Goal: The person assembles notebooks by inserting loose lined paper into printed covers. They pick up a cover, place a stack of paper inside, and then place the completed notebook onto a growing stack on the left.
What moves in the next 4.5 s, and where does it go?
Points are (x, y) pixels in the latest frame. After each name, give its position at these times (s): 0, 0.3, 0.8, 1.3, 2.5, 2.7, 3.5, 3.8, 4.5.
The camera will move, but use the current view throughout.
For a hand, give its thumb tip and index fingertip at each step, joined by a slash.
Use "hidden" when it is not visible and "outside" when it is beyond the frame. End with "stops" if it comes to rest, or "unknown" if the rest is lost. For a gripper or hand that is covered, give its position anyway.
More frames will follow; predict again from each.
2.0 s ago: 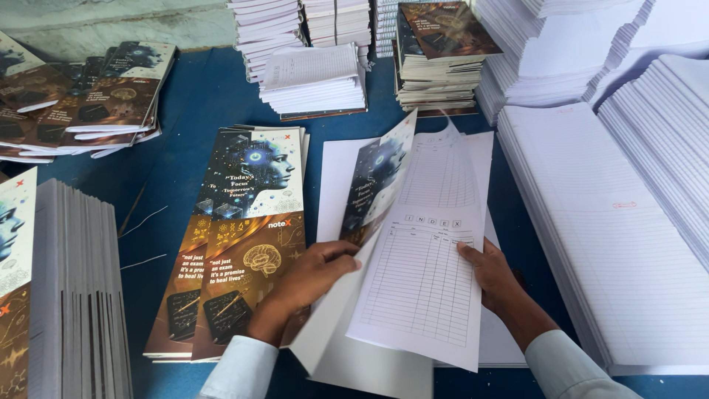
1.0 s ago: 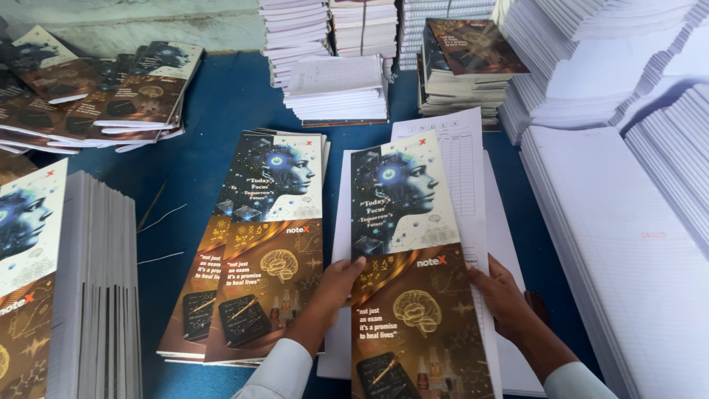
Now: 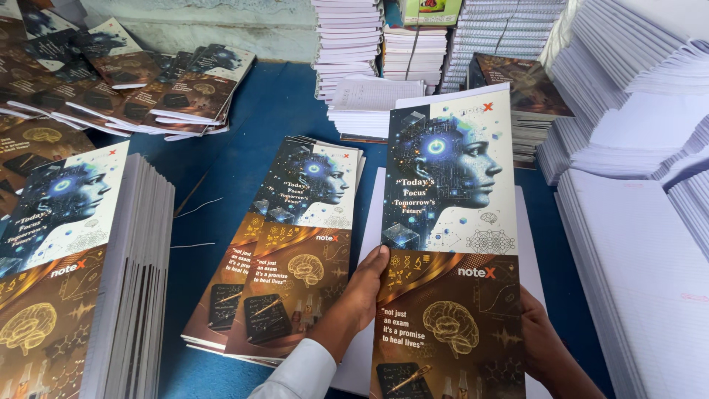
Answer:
printed noteX notebook cover: (450, 257) (447, 255) (446, 254) (443, 254) (445, 252) (442, 248) (456, 273) (464, 275) (306, 239)
left hand: (383, 248)/(401, 250) (380, 246)/(397, 248) (378, 243)/(394, 245) (377, 243)/(390, 244) (392, 246)/(397, 248) (386, 240)/(390, 244) (407, 254)/(411, 261) (411, 253)/(420, 256) (261, 278)/(260, 229)
right hand: (492, 306)/(482, 287) (494, 306)/(481, 289) (490, 309)/(478, 291) (490, 313)/(478, 294) (491, 316)/(480, 298) (482, 322)/(472, 307) (504, 282)/(492, 277) (506, 283)/(503, 264) (394, 206)/(392, 187)

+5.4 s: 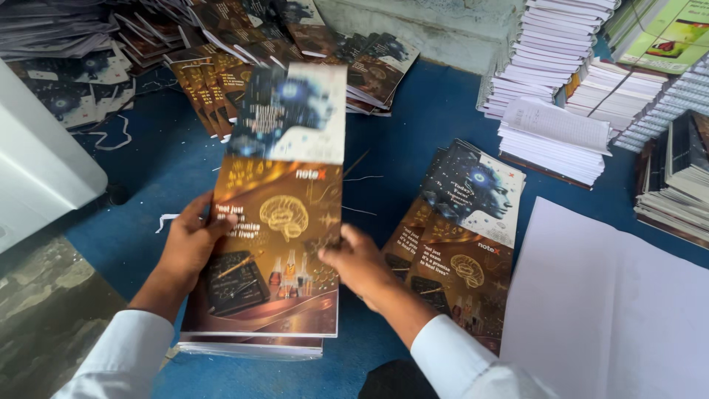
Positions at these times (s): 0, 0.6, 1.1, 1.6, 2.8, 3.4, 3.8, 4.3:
printed noteX notebook cover: (279, 188) (281, 212) (282, 211) (280, 218) (277, 196) stops
printed noteX notebook cover: (471, 238) (471, 238) (471, 238) (471, 238) (519, 253) (503, 242) (479, 232) (480, 230)
left hand: (235, 219)/(226, 194) (241, 237)/(230, 221) (239, 238)/(242, 253) (236, 245)/(235, 260) (539, 328)/(539, 298) (502, 343)/(507, 314) (473, 317)/(479, 280) (492, 312)/(473, 268)
right hand: (319, 252)/(325, 233) (322, 286)/(331, 252) (307, 294)/(308, 284) (303, 299)/(312, 289) (652, 370)/(642, 355) outside/(615, 392) outside outside

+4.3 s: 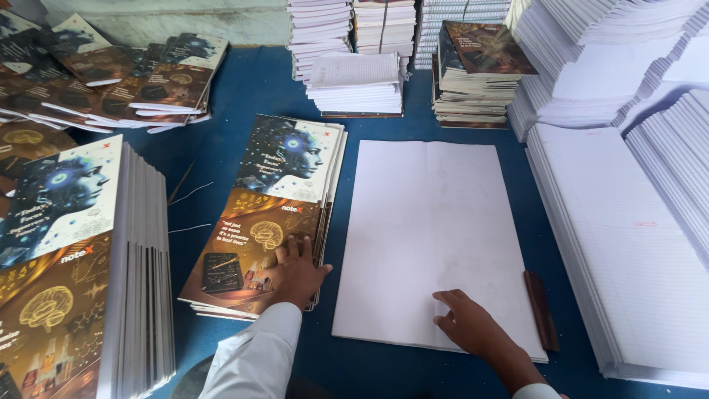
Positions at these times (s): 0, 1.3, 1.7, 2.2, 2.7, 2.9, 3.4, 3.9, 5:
left hand: (330, 268)/(305, 236) (358, 271)/(356, 280) (384, 265)/(372, 277) (388, 267)/(375, 282) (382, 267)/(372, 278) (385, 270)/(374, 276) (387, 270)/(375, 275) (373, 265)/(336, 249) (373, 267)/(361, 249)
right hand: (437, 319)/(438, 297) (425, 328)/(432, 296) (393, 316)/(399, 301) (406, 300)/(399, 310) (408, 304)/(407, 307) (403, 315)/(400, 308) (401, 314)/(405, 318) (404, 299)/(414, 316) (514, 255)/(521, 247)

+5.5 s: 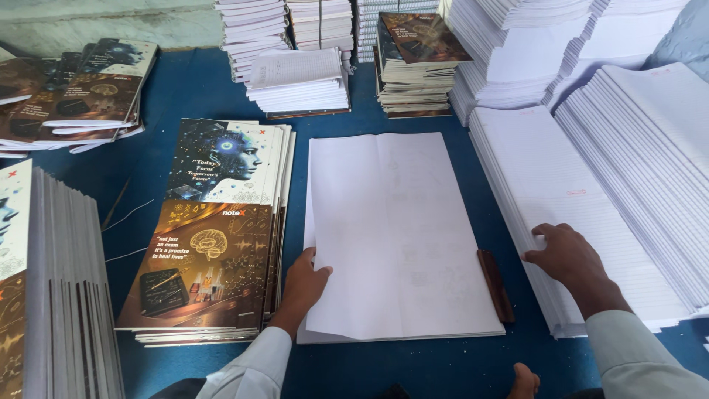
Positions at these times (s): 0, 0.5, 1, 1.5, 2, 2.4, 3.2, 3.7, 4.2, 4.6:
white index sheet: (389, 226) (389, 225) (388, 227) (389, 225) (390, 225) (388, 224) (373, 227) stops
folded lined paper bundle: (552, 202) (549, 203) (540, 209) (541, 213) (543, 213) (540, 209) (432, 211) (426, 212) (425, 216) (427, 219)
left hand: (329, 269)/(316, 250) (329, 268)/(315, 249) (328, 269)/(315, 250) (327, 266)/(311, 244) (329, 266)/(312, 244) (328, 258)/(314, 245) (325, 263)/(319, 238) (324, 262)/(315, 235) (324, 261)/(314, 234) (333, 256)/(328, 226)
right hand: (525, 258)/(541, 235) (534, 256)/(546, 241) (545, 240)/(573, 245) (553, 245)/(604, 257) (571, 240)/(595, 255) (577, 225)/(585, 216) (464, 220)/(466, 216) (457, 223)/(462, 219) (457, 230)/(461, 222) (457, 231)/(462, 224)

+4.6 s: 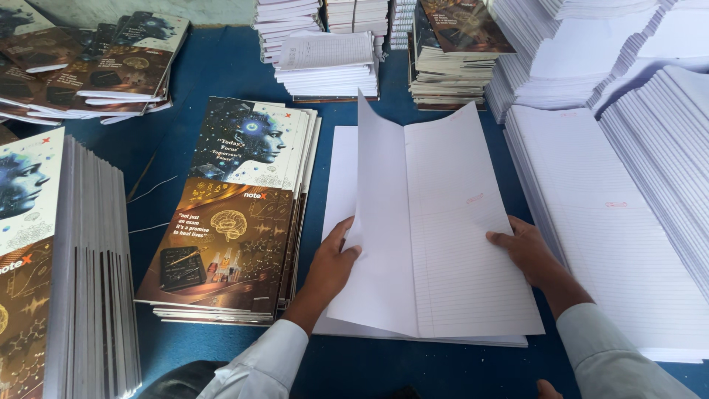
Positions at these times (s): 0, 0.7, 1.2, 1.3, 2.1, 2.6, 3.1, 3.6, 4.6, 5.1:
white index sheet: (397, 224) (398, 219) (437, 213) (442, 213) (448, 222) (452, 224) (453, 222) (449, 222) (451, 215) (433, 222)
folded lined paper bundle: (460, 218) (459, 218) (484, 211) (488, 211) (481, 193) (498, 318) hidden hidden (459, 221) (472, 222)
left hand: (358, 248)/(354, 218) (392, 236)/(391, 202) (477, 247)/(473, 213) (485, 251)/(476, 220) (521, 291)/(487, 257) (423, 248)/(418, 237) (408, 237)/(411, 238) (432, 271)/(421, 262) (434, 260)/(437, 256) (424, 268)/(421, 257)
right hand: (489, 233)/(493, 225) (488, 234)/(490, 229) (485, 235)/(486, 233) (487, 237)/(488, 235) (484, 228)/(482, 243) (485, 241)/(483, 245) (486, 241)/(481, 245) (478, 234)/(479, 241) (493, 254)/(484, 255) (511, 217)/(477, 235)

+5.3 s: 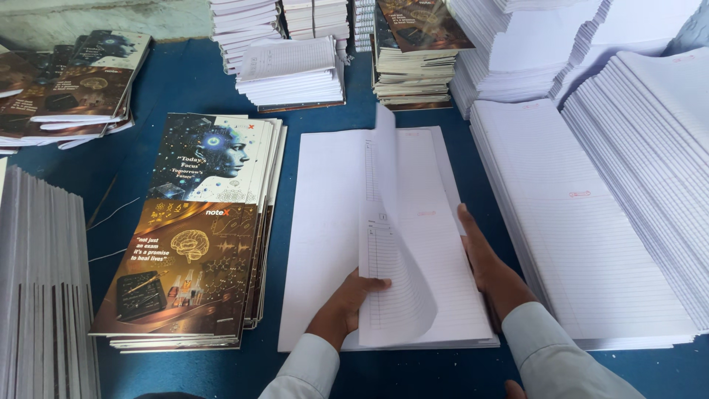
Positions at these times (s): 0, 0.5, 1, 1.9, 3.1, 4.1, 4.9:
printed noteX notebook cover: (193, 214) (193, 214) (193, 214) (193, 214) (185, 214) (236, 215) (328, 228)
white index sheet: (385, 231) (372, 224) (400, 221) (406, 227) (409, 231) (419, 232) (417, 233)
folded lined paper bundle: (430, 227) (421, 225) (440, 223) (459, 330) (440, 151) (461, 152) hidden
left hand: (390, 283)/(384, 269) (377, 268)/(363, 271) (400, 290)/(413, 240) (405, 294)/(419, 257) (246, 275)/(205, 248) (276, 244)/(272, 254) (328, 255)/(331, 254)
right hand: (459, 209)/(439, 238) (433, 246)/(437, 246) (437, 245)/(434, 246) (432, 249)/(434, 249) (444, 249)/(442, 238) stops

